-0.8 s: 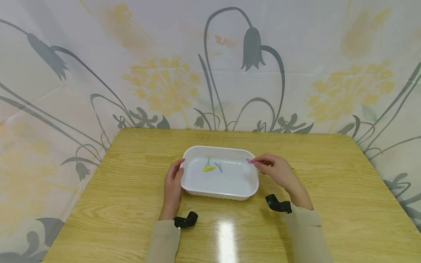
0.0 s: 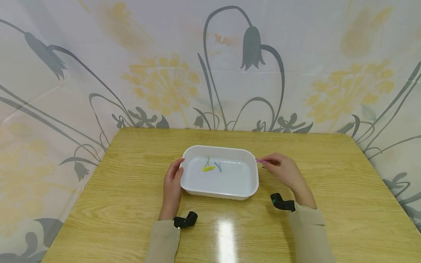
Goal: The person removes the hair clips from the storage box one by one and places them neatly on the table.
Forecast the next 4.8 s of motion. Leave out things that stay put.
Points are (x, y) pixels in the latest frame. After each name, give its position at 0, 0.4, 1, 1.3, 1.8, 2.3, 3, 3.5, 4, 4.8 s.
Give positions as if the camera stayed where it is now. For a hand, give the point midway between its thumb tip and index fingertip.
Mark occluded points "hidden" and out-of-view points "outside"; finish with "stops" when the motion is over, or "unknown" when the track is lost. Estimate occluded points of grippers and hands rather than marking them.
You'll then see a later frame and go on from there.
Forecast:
pink hair clip: (260, 160) (266, 160) (274, 162) (279, 164) (287, 164) (294, 163) (295, 165) stops
right hand: (262, 162) (267, 162) (276, 162) (281, 164) (289, 163) (297, 163) (297, 164) (297, 165) (297, 165) (298, 156)

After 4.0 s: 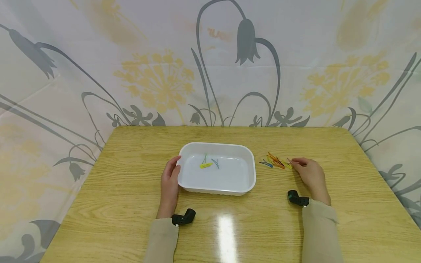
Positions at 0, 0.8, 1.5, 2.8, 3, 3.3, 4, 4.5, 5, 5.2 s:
right hand: (294, 160) (295, 151) (267, 154) (222, 155) (220, 158) (218, 161) (219, 167) (218, 164) (220, 160) (223, 158)

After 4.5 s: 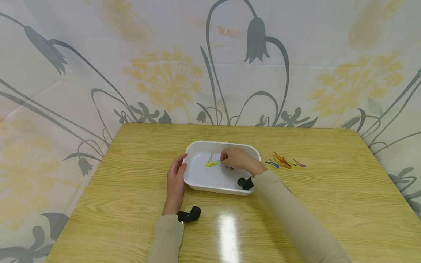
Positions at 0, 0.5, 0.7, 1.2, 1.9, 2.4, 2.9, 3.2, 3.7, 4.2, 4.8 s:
light blue hair clip: (220, 161) (223, 157) (227, 155) (234, 155) (245, 158) (257, 158) (268, 156) (276, 154) (286, 156) (293, 160) (296, 163)
right hand: (224, 163) (226, 159) (229, 157) (236, 157) (245, 159) (258, 159) (268, 156) (275, 153) (287, 155) (294, 158) (296, 162)

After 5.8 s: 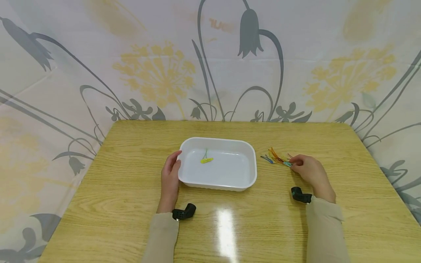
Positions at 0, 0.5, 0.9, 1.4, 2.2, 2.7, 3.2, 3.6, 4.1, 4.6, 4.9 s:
right hand: (291, 163) (291, 164) (294, 158) (289, 146) (263, 153) (244, 154) (223, 156) (217, 155) (213, 158) (210, 160) (211, 162)

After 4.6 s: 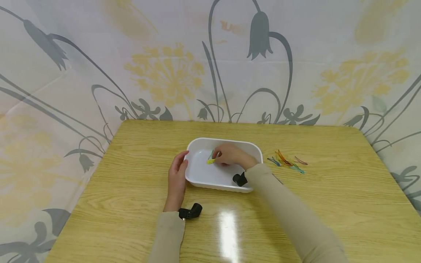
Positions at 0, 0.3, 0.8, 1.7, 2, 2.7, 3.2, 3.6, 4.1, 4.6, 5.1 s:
yellow hair clip: (212, 161) (212, 164) (214, 165) (220, 160) (225, 157) (242, 155) (259, 154) (272, 154) (288, 154) (298, 157) (301, 162)
right hand: (217, 161) (218, 163) (220, 164) (224, 160) (227, 158) (243, 154) (260, 155) (273, 154) (288, 153) (300, 154) (304, 160)

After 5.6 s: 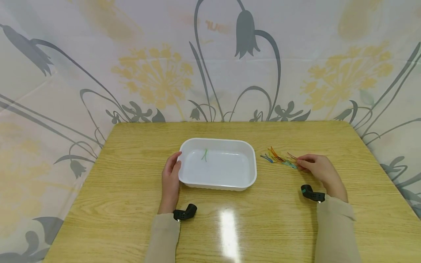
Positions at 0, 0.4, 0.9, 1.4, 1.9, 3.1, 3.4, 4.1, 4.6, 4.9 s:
right hand: (298, 159) (298, 160) (298, 161) (300, 156) (294, 151) (254, 151) (239, 152) (220, 153) (214, 153) (210, 153)

